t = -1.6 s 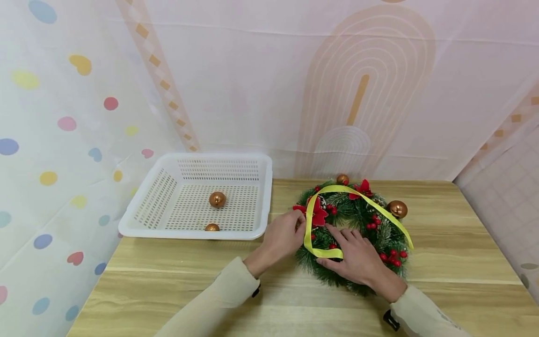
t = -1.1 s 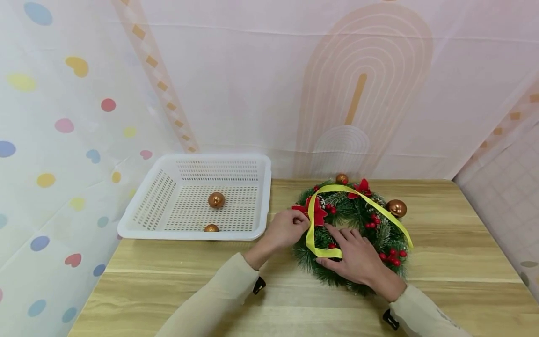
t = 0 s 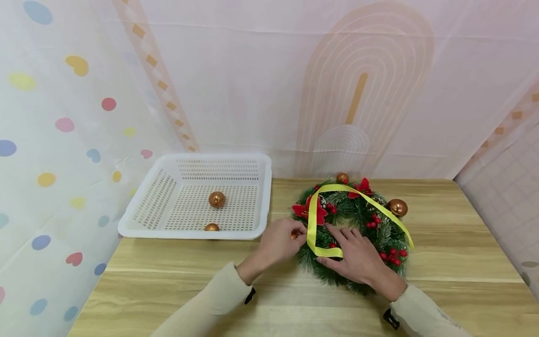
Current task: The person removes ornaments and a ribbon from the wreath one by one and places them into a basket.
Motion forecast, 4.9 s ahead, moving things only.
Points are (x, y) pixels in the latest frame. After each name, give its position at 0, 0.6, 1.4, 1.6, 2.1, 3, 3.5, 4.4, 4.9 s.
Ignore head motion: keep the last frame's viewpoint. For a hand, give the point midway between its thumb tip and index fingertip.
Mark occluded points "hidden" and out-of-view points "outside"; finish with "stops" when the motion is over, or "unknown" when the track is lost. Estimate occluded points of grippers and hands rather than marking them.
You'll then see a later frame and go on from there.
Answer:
small copper ball ornament: (295, 234) (290, 239) (291, 246) (296, 248) (294, 253) (290, 243) (295, 242) (286, 252) (267, 239)
left hand: (295, 235) (286, 237) (290, 240) (296, 241) (296, 249) (295, 238) (300, 238) (290, 244) (273, 233)

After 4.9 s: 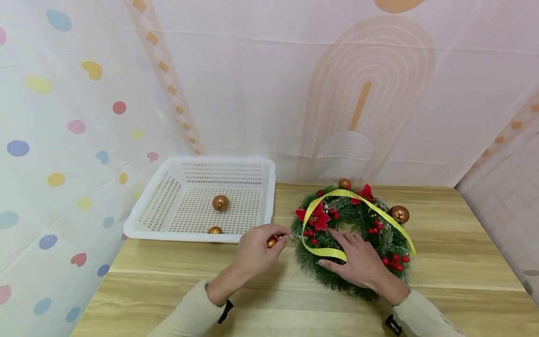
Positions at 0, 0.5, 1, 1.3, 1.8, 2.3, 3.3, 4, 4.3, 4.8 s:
small copper ball ornament: (271, 242) (246, 225) (218, 208) (210, 205) (240, 217) stops
left hand: (276, 236) (253, 219) (224, 203) (217, 201) (230, 196) (265, 203) stops

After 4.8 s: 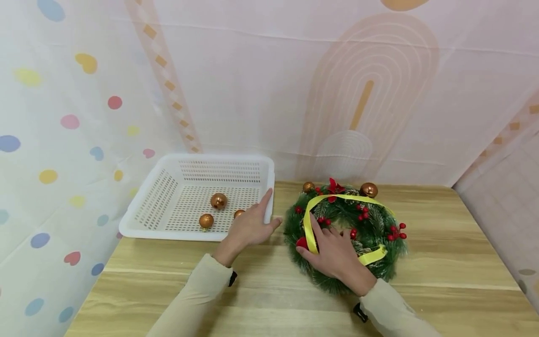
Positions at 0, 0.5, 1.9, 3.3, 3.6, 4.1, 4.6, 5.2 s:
small copper ball ornament: (308, 187) (308, 187) (308, 187) (308, 187) (308, 187) (290, 238) (289, 233) (290, 238)
left hand: (264, 203) (264, 203) (264, 203) (264, 203) (274, 208) (288, 225) (284, 222) (282, 222)
right hand: (291, 229) (298, 244) (296, 229) (312, 247) stops

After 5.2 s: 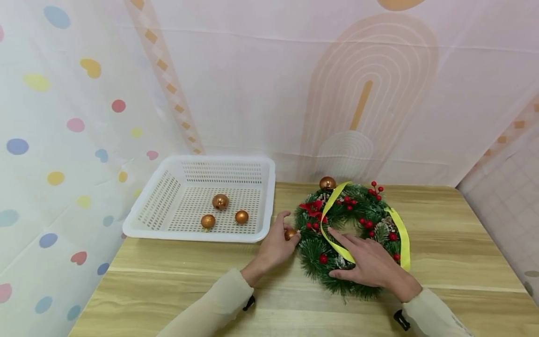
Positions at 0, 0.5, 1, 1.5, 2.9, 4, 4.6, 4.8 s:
small copper ball ornament: (290, 234) (290, 235) (292, 233) (294, 229) (287, 211) (238, 204) (224, 200) (225, 201)
left hand: (283, 222) (288, 230) (289, 227) (290, 221) (284, 205) (233, 197) (219, 192) (219, 192)

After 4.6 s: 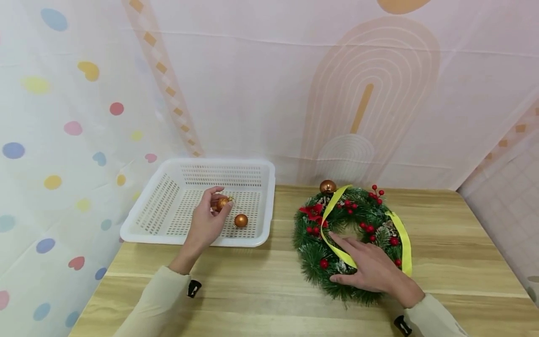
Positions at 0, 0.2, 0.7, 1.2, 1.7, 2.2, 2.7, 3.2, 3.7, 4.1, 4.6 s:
green Christmas wreath with yellow ribbon: (350, 243) (350, 243) (350, 243) (350, 243) (348, 242) (344, 240) (347, 241) (345, 239) (343, 241) stops
small copper ball ornament: (223, 204) (224, 205) (224, 205) (260, 195) stops
left hand: (218, 195) (218, 195) (218, 196) (226, 195) (267, 195) (271, 192) (271, 192) (275, 188) (278, 185) (282, 181) (287, 179)
right hand: (316, 253) (316, 253) (316, 253) (316, 253) (317, 253) (307, 245) (301, 228) (302, 232) (303, 242) (305, 239) (307, 237)

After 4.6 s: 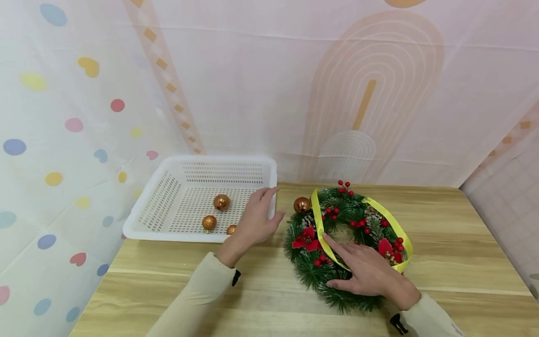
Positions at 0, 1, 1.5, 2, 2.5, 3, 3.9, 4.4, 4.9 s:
large shiny copper ball ornament: (302, 205) (302, 205) (302, 206) (304, 204) (309, 203) (320, 201) (336, 199) (336, 197) (315, 187)
left hand: (270, 199) (293, 193) (290, 196) (293, 197) (298, 196) (310, 195) (328, 195) (327, 192) (307, 182)

